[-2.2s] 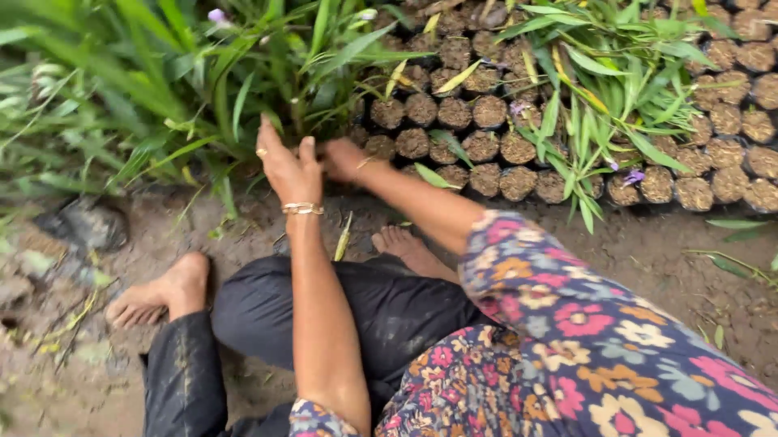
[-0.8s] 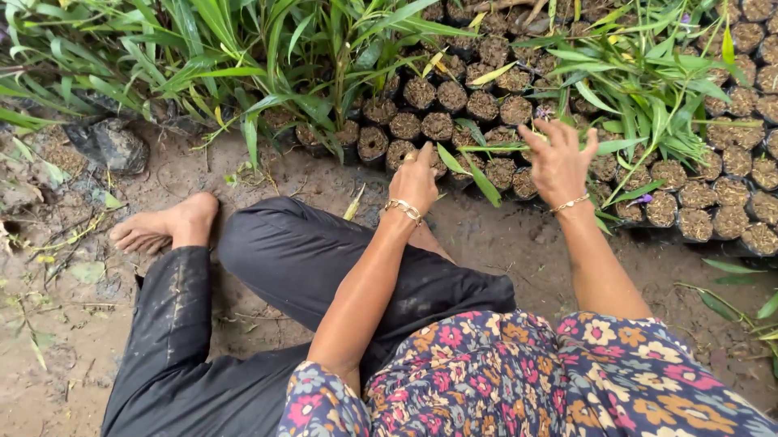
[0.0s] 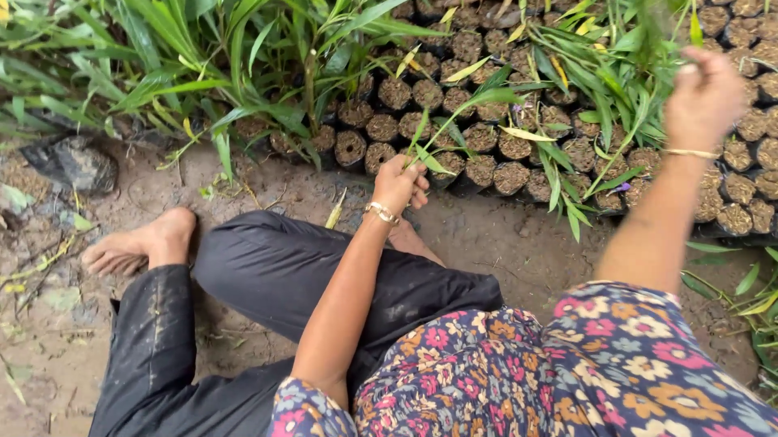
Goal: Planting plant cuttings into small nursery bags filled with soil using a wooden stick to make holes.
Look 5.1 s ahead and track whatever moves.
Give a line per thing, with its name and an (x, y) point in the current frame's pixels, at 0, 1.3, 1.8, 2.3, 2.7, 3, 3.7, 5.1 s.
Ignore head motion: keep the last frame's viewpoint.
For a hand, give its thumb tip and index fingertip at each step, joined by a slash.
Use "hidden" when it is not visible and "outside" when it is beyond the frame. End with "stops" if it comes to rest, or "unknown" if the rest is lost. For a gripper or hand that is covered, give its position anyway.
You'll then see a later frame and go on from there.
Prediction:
bunch of leafy green cuttings: (452, 118) (402, 124) (472, 170) (461, 82) (462, 78) (424, 63) (371, 84) (364, 52)
left hand: (415, 168)/(423, 170) (402, 163)/(407, 167) (440, 189)/(450, 199) (439, 171)/(449, 166) (418, 163)/(428, 172) (377, 154)/(376, 143) (346, 140)/(321, 115) unknown
right hand: (677, 80)/(668, 65) (607, 110)/(598, 110) (547, 131)/(536, 143) (607, 68)/(615, 52) (432, 132)/(426, 132) (383, 127)/(382, 124) (355, 151)/(357, 138) (446, 79)/(421, 52)

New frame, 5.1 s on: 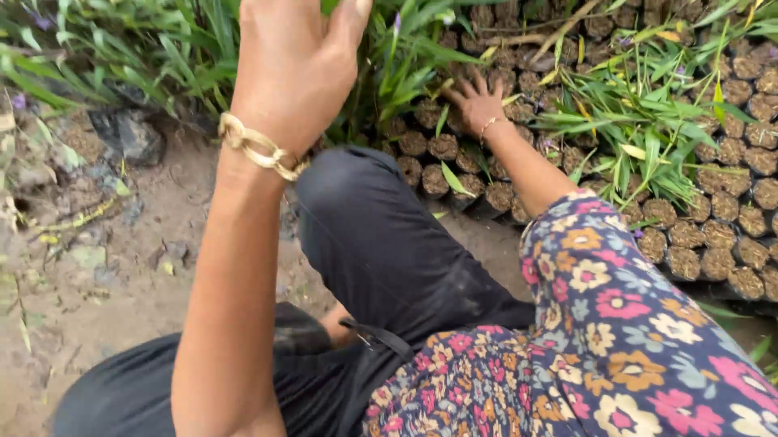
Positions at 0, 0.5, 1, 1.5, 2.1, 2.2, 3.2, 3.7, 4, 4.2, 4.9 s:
forked wooden stick: (550, 39) (555, 30) (560, 22) (565, 15) outside (620, 3) (719, 34) (726, 25) (731, 25) (735, 25) (728, 22)
right hand: (470, 108)/(449, 80) (576, 195)/(574, 184) (625, 128)/(660, 101) (556, 31)/(542, 19) (581, 34)/(569, 9) (575, 43)/(555, 31) (703, 68)/(701, 53) (703, 63)/(700, 25) (703, 66)/(700, 33) (704, 65)/(706, 29) (701, 63)/(706, 31)

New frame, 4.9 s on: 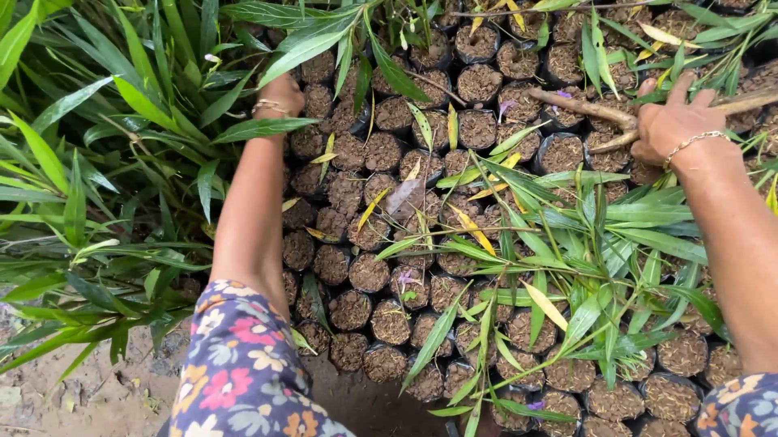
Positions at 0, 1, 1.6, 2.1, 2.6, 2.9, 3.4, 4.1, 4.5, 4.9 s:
forked wooden stick: (659, 121) (645, 98) (645, 95) (533, 118) (442, 168) (407, 73) outside (338, 19) outside outside
left hand: (295, 97)/(284, 77) (529, 75)/(570, 44) outside unknown
right hand: (646, 151)/(651, 105) (626, 129)/(628, 65) (644, 123)/(632, 90) (529, 80)/(485, 97) (409, 180)/(410, 171) (325, 94)/(338, 91) (268, 5)/outside (289, 44)/(293, 35) outside (298, 2)/(311, 2)

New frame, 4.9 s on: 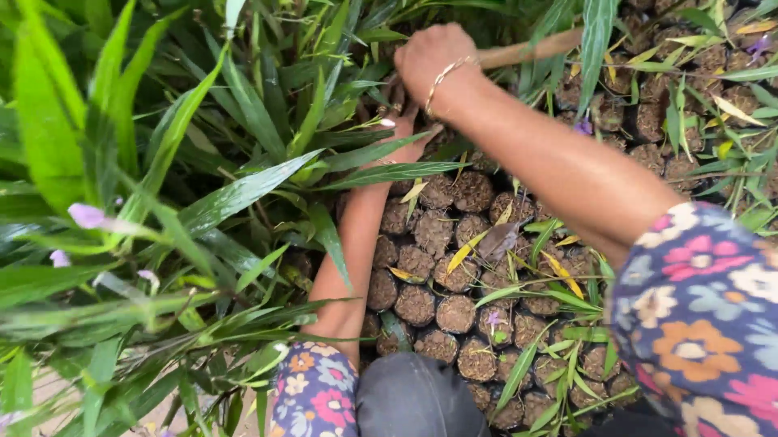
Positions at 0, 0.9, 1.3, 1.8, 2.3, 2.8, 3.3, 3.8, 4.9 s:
forked wooden stick: (483, 58) (559, 99) (512, 116) (738, 212) (585, 110) (668, 116) (617, 172) (744, 154) (768, 182)
left hand: (436, 136)/(423, 96) (467, 166)/(459, 129) (454, 155)/(447, 120) (470, 172)/(466, 145) (506, 175)/(494, 139) (516, 165)/(489, 132) (538, 194)/(523, 160) (547, 185)/(524, 155) (622, 211)/(612, 174)
right hand: (412, 70)/(423, 69) (474, 109)/(486, 106) (448, 117)/(459, 112) (589, 221)/(597, 224) (514, 105)/(522, 105) (544, 112)/(565, 105) (549, 151)/(557, 152) (599, 158)/(658, 143) (646, 173)/(684, 171)

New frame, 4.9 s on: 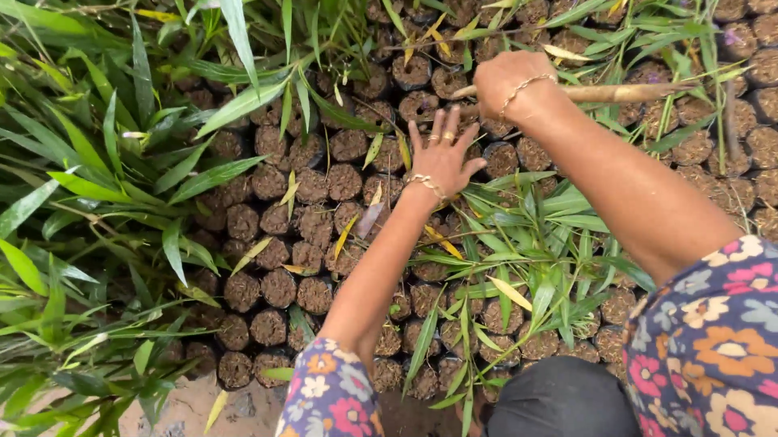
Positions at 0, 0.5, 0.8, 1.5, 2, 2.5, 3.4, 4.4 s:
forked wooden stick: (571, 93) (595, 81) (615, 152) (657, 183) (575, 156) (580, 149) (520, 133) (466, 145)
left hand: (480, 154)/(468, 123) (487, 152)/(466, 125) (384, 138)/(388, 110) (429, 213)/(434, 211) (494, 191)/(482, 164) (474, 194)/(466, 170) (441, 183)/(426, 166) (402, 203)/(390, 185)
right hand: (476, 113)/(507, 103) (499, 110)/(518, 97) (534, 131)/(531, 128) (534, 180)/(553, 182) (498, 150)/(508, 151) (477, 144)/(504, 132) (441, 141)/(455, 129) (400, 154)/(412, 146)

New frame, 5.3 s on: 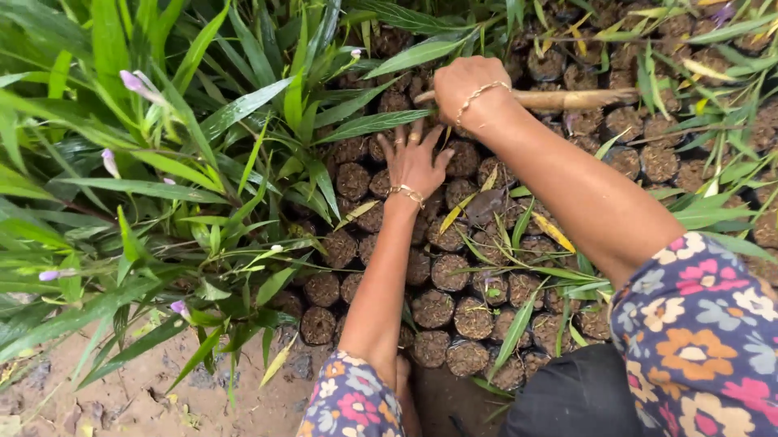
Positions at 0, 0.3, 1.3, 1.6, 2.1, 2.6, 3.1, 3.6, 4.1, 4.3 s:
forked wooden stick: (525, 100) (479, 88) (440, 66) (439, 87) (403, 39) (410, 59) (434, 94) (449, 115) (458, 57) (447, 92)
left hand: (448, 152)/(437, 128) (442, 135)/(424, 116) (406, 129)/(393, 120) (413, 125)/(397, 113) (368, 121)/(359, 112) (366, 124)/(360, 117) (381, 163)/(376, 154) (409, 150)/(397, 148) (395, 148)/(388, 133) (387, 155)/(376, 136)
right hand: (454, 103)/(465, 99) (417, 83)/(427, 82) (374, 67)/(383, 59) (367, 91)/(383, 90) (342, 51)/(348, 51) (345, 67)/(350, 66) (370, 103)/(377, 107) (389, 137)/(394, 123) (375, 90)/(388, 79) (375, 109)/(386, 100)

